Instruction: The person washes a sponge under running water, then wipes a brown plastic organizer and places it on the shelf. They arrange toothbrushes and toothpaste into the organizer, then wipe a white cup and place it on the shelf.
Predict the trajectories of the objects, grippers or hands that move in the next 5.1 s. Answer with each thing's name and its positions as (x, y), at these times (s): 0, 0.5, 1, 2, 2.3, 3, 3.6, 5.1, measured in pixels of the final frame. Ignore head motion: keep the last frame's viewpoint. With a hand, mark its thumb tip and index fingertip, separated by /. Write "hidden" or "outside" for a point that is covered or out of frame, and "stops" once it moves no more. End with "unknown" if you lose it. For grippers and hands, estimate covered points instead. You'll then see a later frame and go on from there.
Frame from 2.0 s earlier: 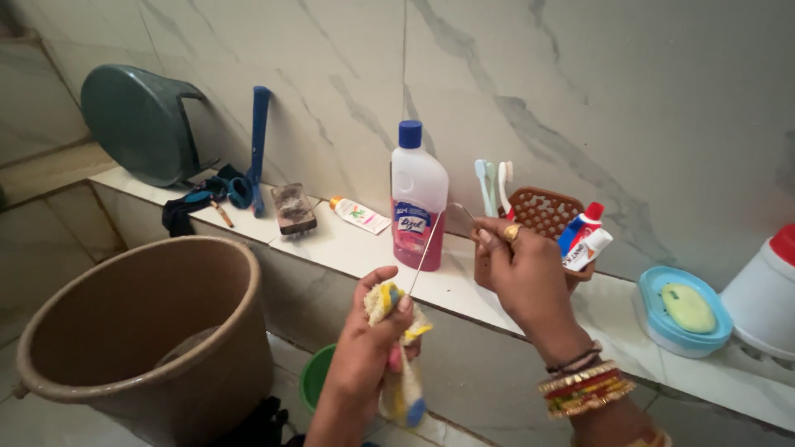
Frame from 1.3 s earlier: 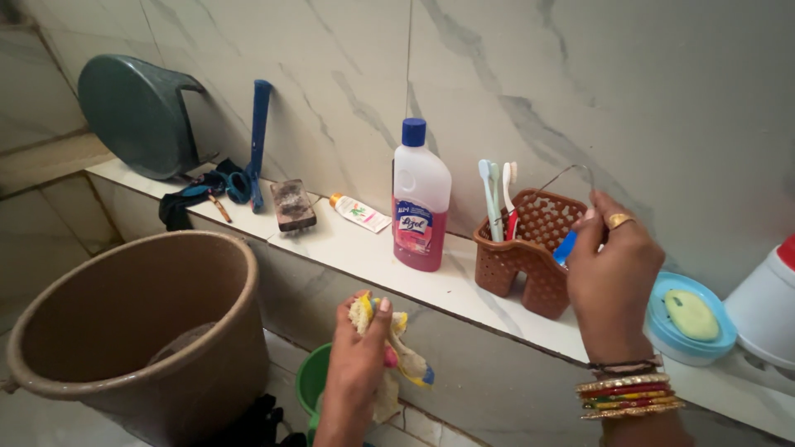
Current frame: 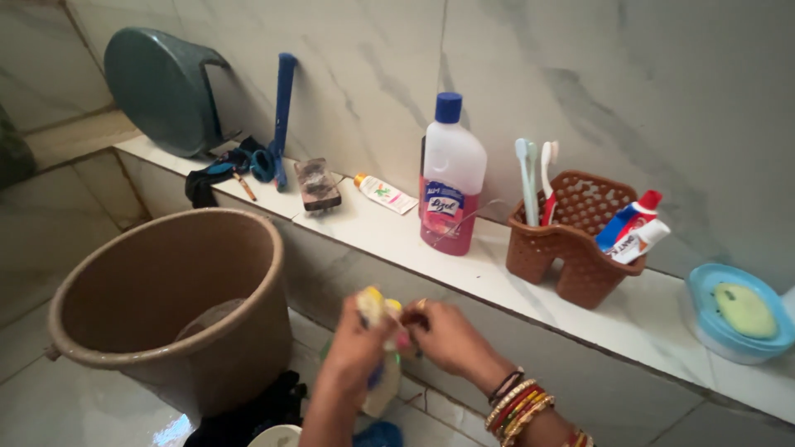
yellow patterned cloth: (383, 335) (376, 343) (396, 360) (399, 313) (475, 341) (432, 300) (406, 316) (398, 312)
tongue cleaner with red tips: hidden hidden hidden (474, 267) (458, 288) (506, 261) (514, 227) (474, 213)
left hand: (390, 313)/(378, 294) (377, 319)/(366, 299) (410, 319)/(404, 316) (373, 286)/(394, 282) (496, 326)/(490, 297) (429, 289)/(427, 276) (398, 294)/(399, 273) (395, 298)/(396, 281)
right hand: (412, 325)/(408, 320) (415, 428)/(399, 412) (439, 346)/(418, 331) (493, 254)/(475, 259) (472, 268)/(464, 259) (561, 209)/(554, 197) (567, 193)/(566, 207) (509, 206)/(507, 192)

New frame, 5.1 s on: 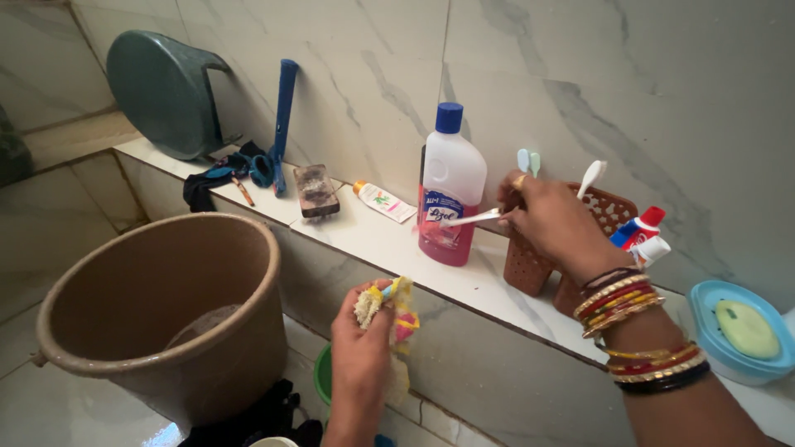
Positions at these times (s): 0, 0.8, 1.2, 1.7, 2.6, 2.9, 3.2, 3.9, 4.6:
yellow patterned cloth: (391, 317) (442, 314) (471, 372) (429, 327) (458, 335) (458, 332) (457, 327) (452, 329) (443, 326)
tongue cleaner with red tips: (470, 220) (461, 253) stops
black razor: hidden hidden hidden (453, 399) (601, 174) (524, 204) (508, 226) (500, 215) (557, 202)
left hand: (388, 303)/(391, 286) (461, 321)/(456, 296) (474, 382)/(473, 359) (435, 340)/(428, 311) (471, 344)/(444, 302) (475, 343)/(445, 299) (473, 337)/(446, 298) (459, 334)/(445, 297) (454, 336)/(441, 299)
right hand: (504, 214)/(503, 200) (480, 340)/(468, 325) outside (454, 383)/(452, 370) (611, 151)/(629, 129) (542, 214)/(546, 208) (532, 225)/(527, 212) (514, 215)/(510, 200) (548, 213)/(554, 201)

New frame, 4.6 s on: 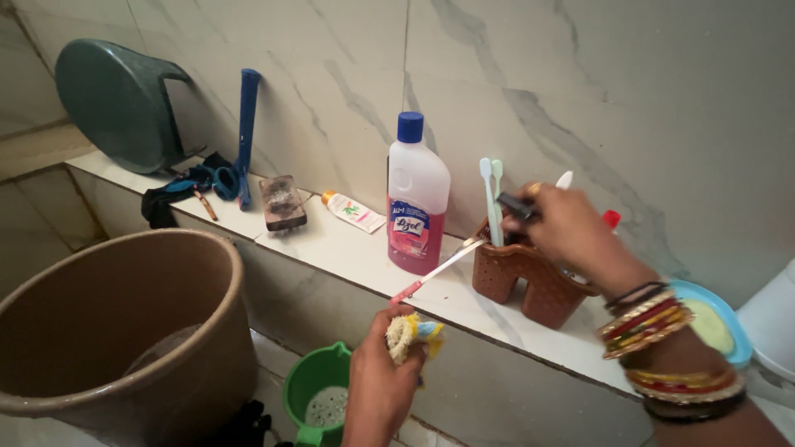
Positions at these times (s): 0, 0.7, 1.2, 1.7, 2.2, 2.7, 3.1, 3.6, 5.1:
yellow patterned cloth: (412, 337) (405, 334) (408, 335) (409, 339) (438, 362) (367, 334) (396, 373) (375, 372) (464, 426)
black razor: (517, 211) (541, 189) (523, 208) (505, 229) stops
brown plastic organizer: (528, 267) (528, 267) (528, 267) (528, 267) (545, 259) stops
red and white toothbrush: (562, 185) (562, 185) (555, 201) (551, 211) (566, 208) stops
left hand: (424, 346)/(411, 310) (417, 340)/(407, 307) (417, 345)/(406, 307) (420, 345)/(409, 311) (446, 376)/(442, 339) (374, 344)/(368, 303) (404, 382)/(400, 357) (370, 352)/(342, 334) (361, 412)/(361, 409)
right hand: (512, 221)/(518, 209) (547, 188)/(543, 166) (522, 207)/(531, 184) (529, 239)/(521, 217) (556, 270)/(557, 243) (385, 372)/(382, 316) (405, 382)/(402, 367) (394, 366)/(383, 357) (473, 391)/(475, 387)

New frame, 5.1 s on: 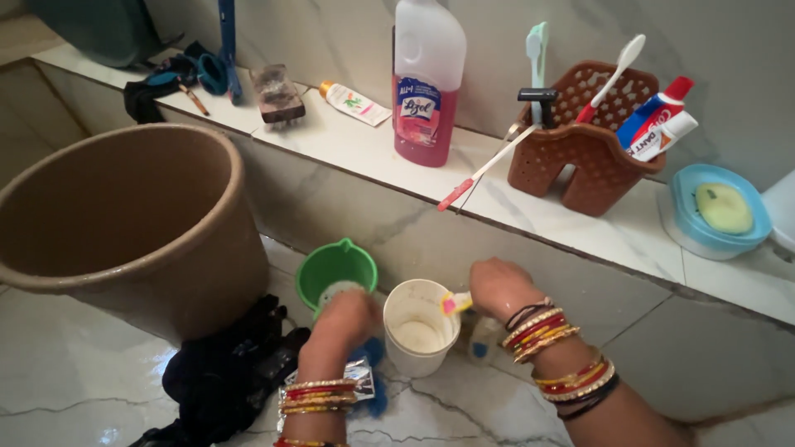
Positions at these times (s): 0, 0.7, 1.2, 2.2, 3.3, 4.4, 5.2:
yellow patterned cloth: (478, 325) (480, 366) stops
silver sachet strip: (359, 379) (359, 379) (371, 340) (393, 272) (376, 215) (331, 255) (399, 274)
left hand: (372, 318)/(372, 315) (362, 356)/(368, 354) (358, 389)/(345, 379) (394, 278)/(388, 253) (340, 234)/(335, 218) (310, 220)/(315, 186) (407, 260)/(413, 245)
right hand: (485, 296)/(486, 293) (443, 309)/(443, 290) (409, 323)/(406, 297) (404, 234)/(381, 254) (405, 225)/(405, 206) (376, 281)/(366, 267) (421, 207)/(418, 206)

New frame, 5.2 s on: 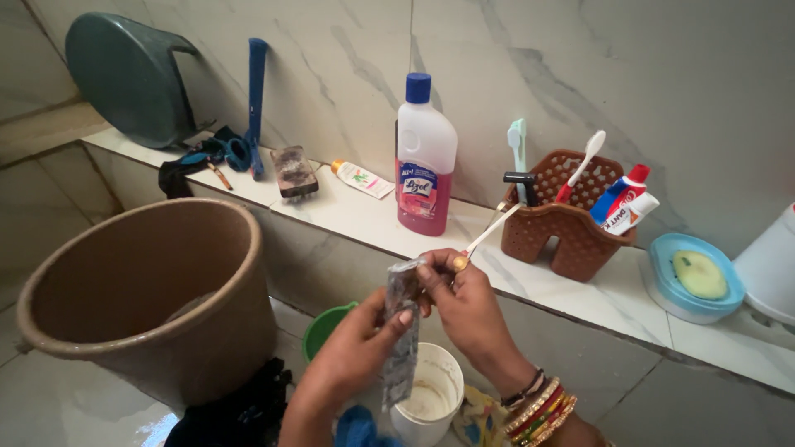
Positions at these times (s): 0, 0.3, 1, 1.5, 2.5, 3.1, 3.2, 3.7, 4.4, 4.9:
silver sachet strip: (401, 329) (407, 316) (393, 291) (409, 291) (421, 300) (440, 293) (432, 289) (406, 318) (416, 394) (429, 401)
left hand: (409, 317)/(415, 303) (413, 319)/(423, 311) (387, 285)/(394, 265) (387, 288)/(370, 274) (394, 277)/(400, 267) (403, 287)/(402, 246) (395, 290)/(386, 249) (409, 334)/(389, 289) (382, 367)/(380, 353) (367, 349)/(360, 347)
right hand: (421, 268)/(419, 267) (420, 274)/(430, 257) (429, 277)/(408, 249) (415, 281)/(415, 268) (433, 274)/(416, 261) (448, 262)/(442, 249) (450, 257)/(444, 244) (408, 312)/(402, 287) (420, 387)/(414, 374) (423, 361)/(423, 358)

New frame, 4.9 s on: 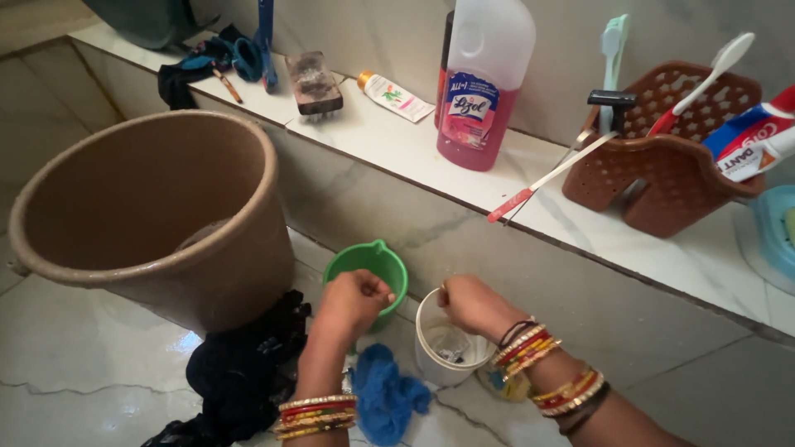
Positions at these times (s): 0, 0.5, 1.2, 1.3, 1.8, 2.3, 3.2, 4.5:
yellow patterned cloth: (507, 382) (507, 382) (496, 330) (495, 323) (488, 288) (444, 239) (413, 402) (488, 306)
white plastic cup: (451, 339) (451, 339) (451, 339) (456, 326) (441, 304) (498, 379) (598, 381) (480, 373)
left hand: (392, 296)/(384, 294) (362, 348)/(364, 340) (461, 346)/(457, 329) (469, 350)/(463, 324) (458, 315)/(456, 304) (450, 295)/(418, 338) (457, 281)/(413, 333) (385, 291)/(369, 334)
right hand: (449, 309)/(450, 306) (377, 343)/(381, 344) (488, 359)/(494, 340) (476, 356)/(478, 352) (486, 286)/(469, 274) (464, 250)/(429, 256) (457, 298)/(424, 307) (463, 263)/(425, 254)

